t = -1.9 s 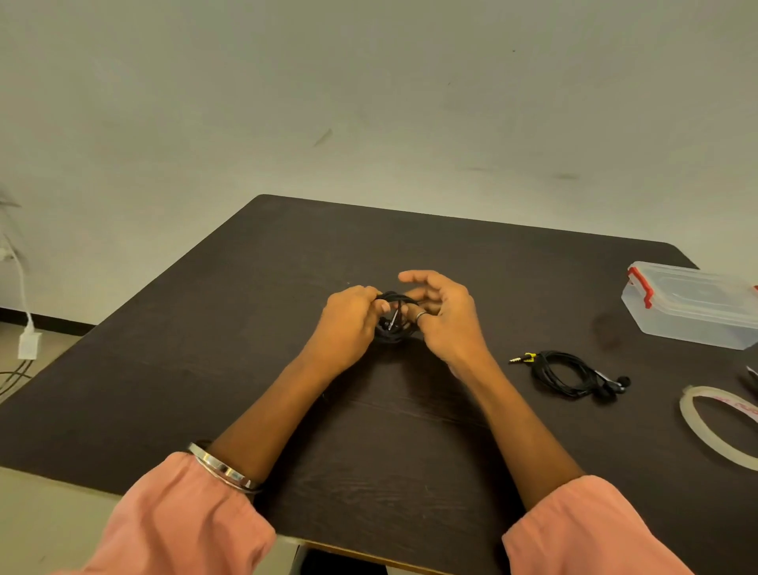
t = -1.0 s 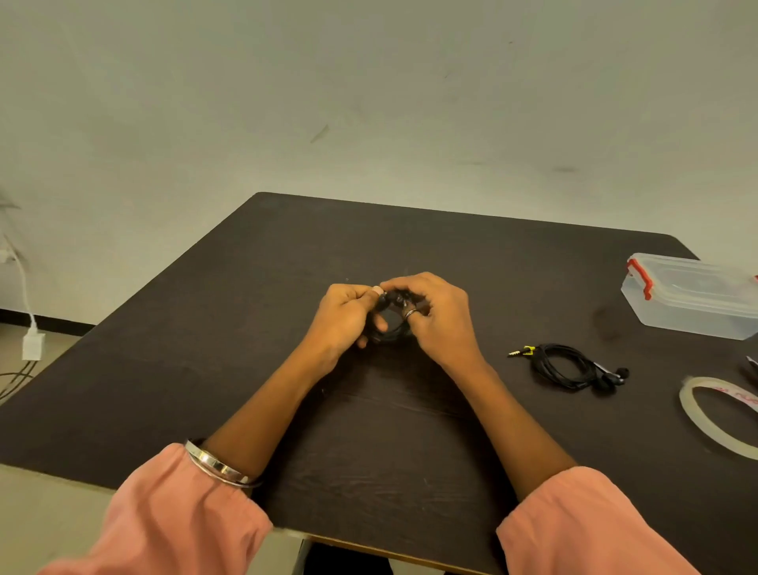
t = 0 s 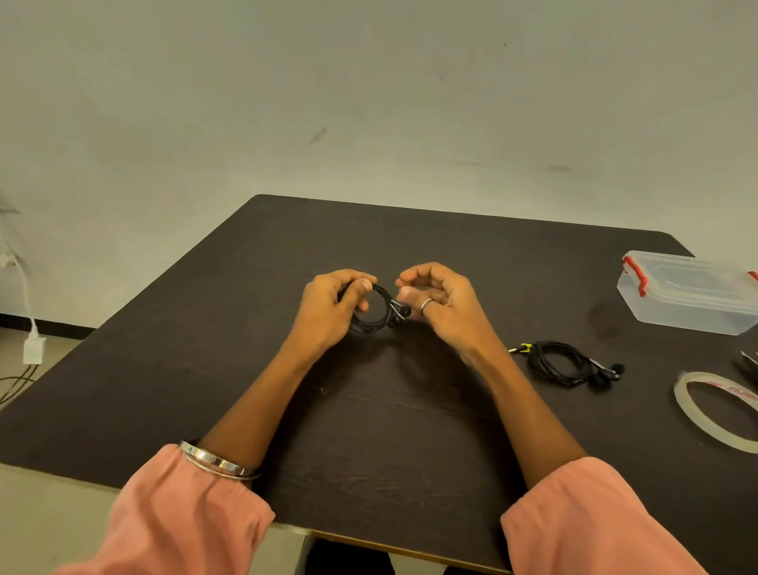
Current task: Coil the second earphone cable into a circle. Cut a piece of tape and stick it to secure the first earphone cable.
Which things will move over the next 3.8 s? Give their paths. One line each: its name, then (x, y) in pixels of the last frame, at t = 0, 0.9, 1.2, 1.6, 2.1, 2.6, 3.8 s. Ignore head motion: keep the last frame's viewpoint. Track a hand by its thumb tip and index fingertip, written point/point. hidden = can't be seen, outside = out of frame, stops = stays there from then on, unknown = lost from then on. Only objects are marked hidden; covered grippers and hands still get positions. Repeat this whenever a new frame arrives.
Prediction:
black earphones with plain plug: (375, 307) (388, 319) (408, 337) (463, 406) (484, 412) (568, 455) (568, 455)
roll of clear tape: (722, 411) (722, 411) (722, 411) (722, 411) (722, 411) hidden (695, 416)
left hand: (362, 279)/(374, 281) (377, 297)/(385, 297) (391, 305)/(393, 305) (444, 342)/(442, 341) (444, 344)/(434, 327) (510, 360)/(498, 359) (651, 402)/(647, 400)
right hand: (401, 294)/(399, 282) (391, 321)/(397, 297) (429, 313)/(420, 302) (479, 355)/(475, 351) (485, 358)/(486, 345) (731, 373)/(718, 375) (686, 440)/(680, 429)

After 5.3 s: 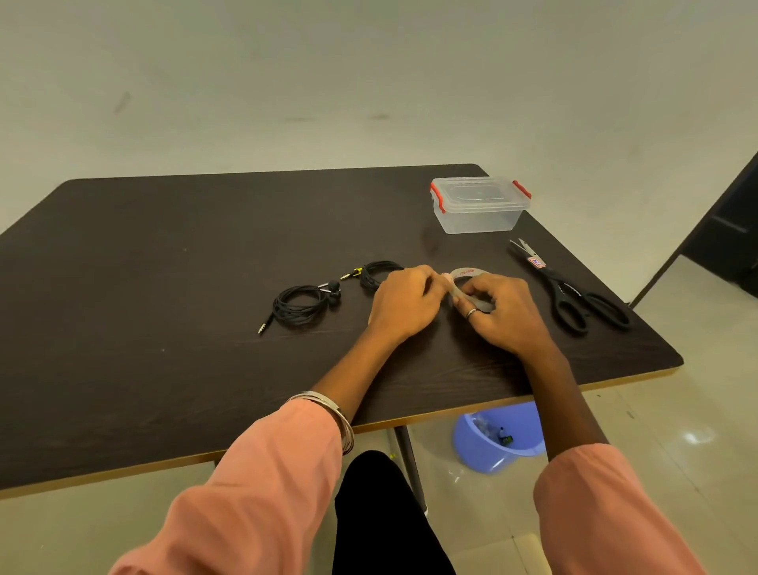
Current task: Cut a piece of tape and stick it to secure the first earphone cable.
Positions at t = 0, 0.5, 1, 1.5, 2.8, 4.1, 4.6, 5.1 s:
roll of clear tape: (471, 288) (473, 285) (483, 292) (487, 282) (502, 287) (517, 302) stops
black-handled scissors: (555, 283) (555, 283) (555, 283) (555, 283) (555, 283) (531, 284) (529, 292) (518, 289)
left hand: (445, 273)/(439, 287) (441, 280)/(440, 283) (440, 283)/(435, 291) (434, 281)/(427, 289) (437, 297)/(436, 294) (430, 272)/(422, 275) (437, 273)/(432, 266) (436, 276)/(432, 265)
right hand: (456, 299)/(457, 298) (457, 291)/(463, 287) (458, 299)/(468, 282) (469, 294)/(470, 272) (482, 280)/(490, 268) (547, 329)/(561, 268) (547, 314)/(550, 254) (548, 294)/(543, 254)

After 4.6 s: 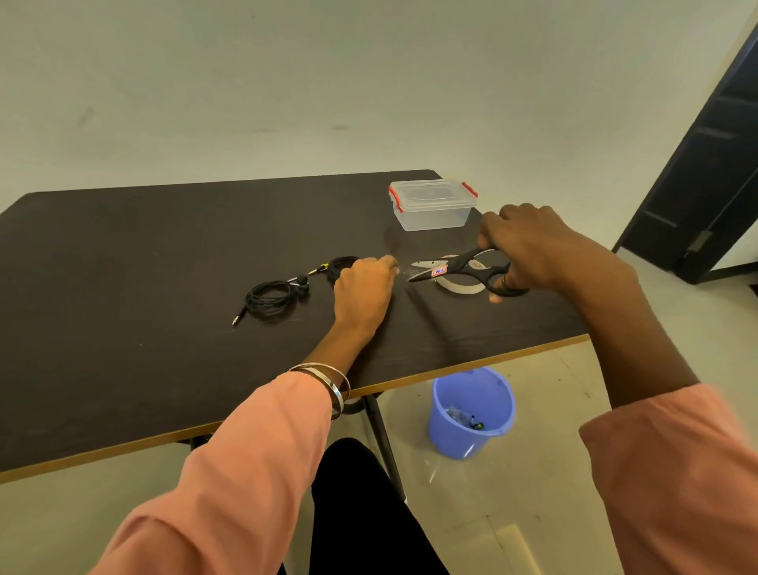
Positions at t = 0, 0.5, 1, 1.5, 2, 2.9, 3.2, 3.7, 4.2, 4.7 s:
black-handled scissors: (464, 267) (454, 263) (451, 262) (456, 256) (450, 253) (441, 236) (504, 258) (505, 278) stops
small piece of clear tape: hidden hidden hidden (387, 261) (423, 272) (423, 270) (411, 271) (396, 269) (353, 264) (355, 247)
left hand: (395, 262)/(390, 257) (393, 264)/(391, 256) (397, 263)/(395, 255) (383, 256)/(379, 260) (413, 292)/(418, 297) (412, 288)/(416, 295) (407, 279)/(407, 281) (394, 265)/(390, 268) (353, 259)/(354, 268) (343, 261)/(349, 248)
right hand: (486, 289)/(485, 238) (485, 271)/(479, 239) (493, 264)/(481, 250) (490, 267)/(490, 245) (479, 270)/(480, 251) (456, 259)/(466, 236) (504, 276)/(521, 269) (457, 273)/(465, 260) (357, 274)/(354, 257) (363, 241)/(358, 240)

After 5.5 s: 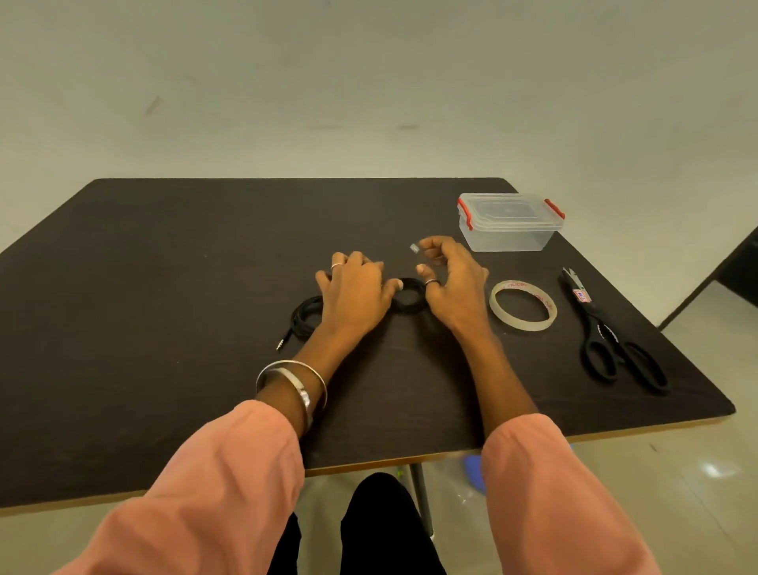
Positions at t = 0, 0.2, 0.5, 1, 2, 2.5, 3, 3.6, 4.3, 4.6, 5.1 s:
black earphones with yellow plug: (409, 295) (404, 293) (400, 292) (401, 284) (397, 286) (386, 281) (389, 284) (388, 282) (391, 290) stops
small piece of clear tape: (415, 248) (409, 251) (406, 254) (408, 254) (409, 251) (405, 253) (402, 253) (400, 259) stops
left hand: (397, 278)/(382, 270) (393, 278)/(385, 282) (392, 278)/(389, 281) (388, 264)/(393, 257) (399, 265)/(402, 248) (390, 259)/(388, 244) (394, 262)/(392, 246) (391, 259)/(389, 245) (397, 265)/(398, 254) (397, 265)/(398, 255) (391, 264)/(396, 252)
right hand: (419, 268)/(421, 245) (413, 283)/(418, 247) (416, 281)/(414, 245) (414, 272)/(414, 248) (408, 259)/(418, 245) (416, 250)/(412, 249) (404, 261)/(411, 249) (399, 269)/(406, 251) (415, 253)/(412, 256) (407, 257)/(409, 255) (402, 268)/(411, 256)

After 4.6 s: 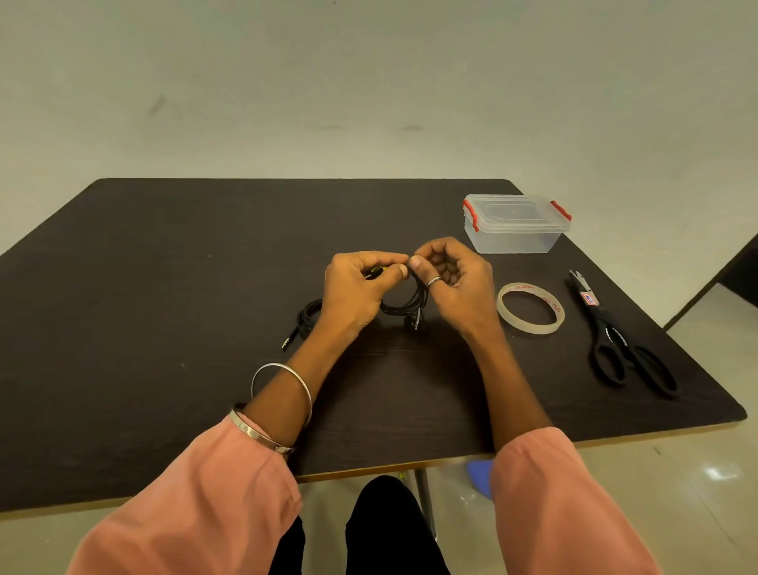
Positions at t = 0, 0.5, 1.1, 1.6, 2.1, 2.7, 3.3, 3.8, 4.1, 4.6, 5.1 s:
black earphones with yellow plug: (403, 293) (404, 294) (405, 298) (409, 299) (410, 299) (419, 293) (408, 283) (400, 289) stops
small piece of clear tape: (410, 262) (411, 264) (409, 268) (406, 272) (413, 270) (411, 268) (403, 277) (396, 266) (401, 266) stops
left hand: (404, 267)/(405, 257) (398, 266)/(403, 254) (398, 270)/(403, 266) (388, 273)/(397, 272) (400, 266)/(409, 253) (400, 263)/(399, 269) (394, 258)/(401, 275) (392, 262)/(396, 280) (393, 265)/(400, 267) stops
right hand: (414, 259)/(416, 257) (409, 271)/(418, 258) (417, 269)/(413, 261) (418, 261)/(408, 268) (415, 271)/(404, 277) (418, 268)/(413, 260) (408, 277)/(408, 241) (401, 270)/(401, 257) (412, 265)/(409, 261) (411, 268)/(406, 262) (443, 258)/(434, 247)

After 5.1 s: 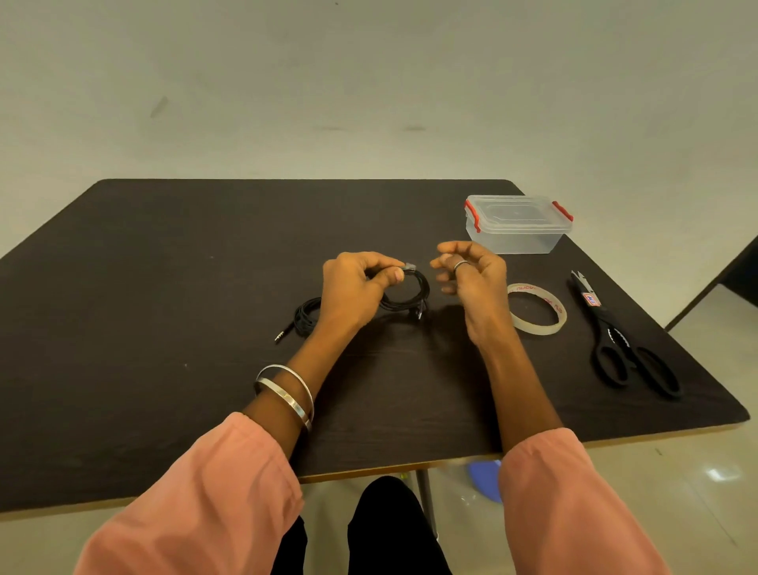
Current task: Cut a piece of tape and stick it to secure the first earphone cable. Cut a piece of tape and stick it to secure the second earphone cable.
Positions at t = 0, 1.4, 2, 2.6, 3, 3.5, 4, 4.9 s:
black earphones with yellow plug: (403, 289) (424, 308) (446, 326) stops
left hand: (399, 270)/(403, 262) (403, 286)/(404, 283) (422, 285)/(423, 279) (477, 283)/(472, 262) (478, 298)/(488, 259) (488, 299)/(480, 295) (488, 303)/(479, 303) (481, 295)/(479, 285)
right hand: (447, 259)/(438, 248) (441, 265)/(442, 288) (552, 273)/(541, 282) (517, 310)/(515, 308) (520, 316)/(516, 314) (519, 316)/(515, 311) (520, 305)/(527, 310) (521, 306)/(515, 301)

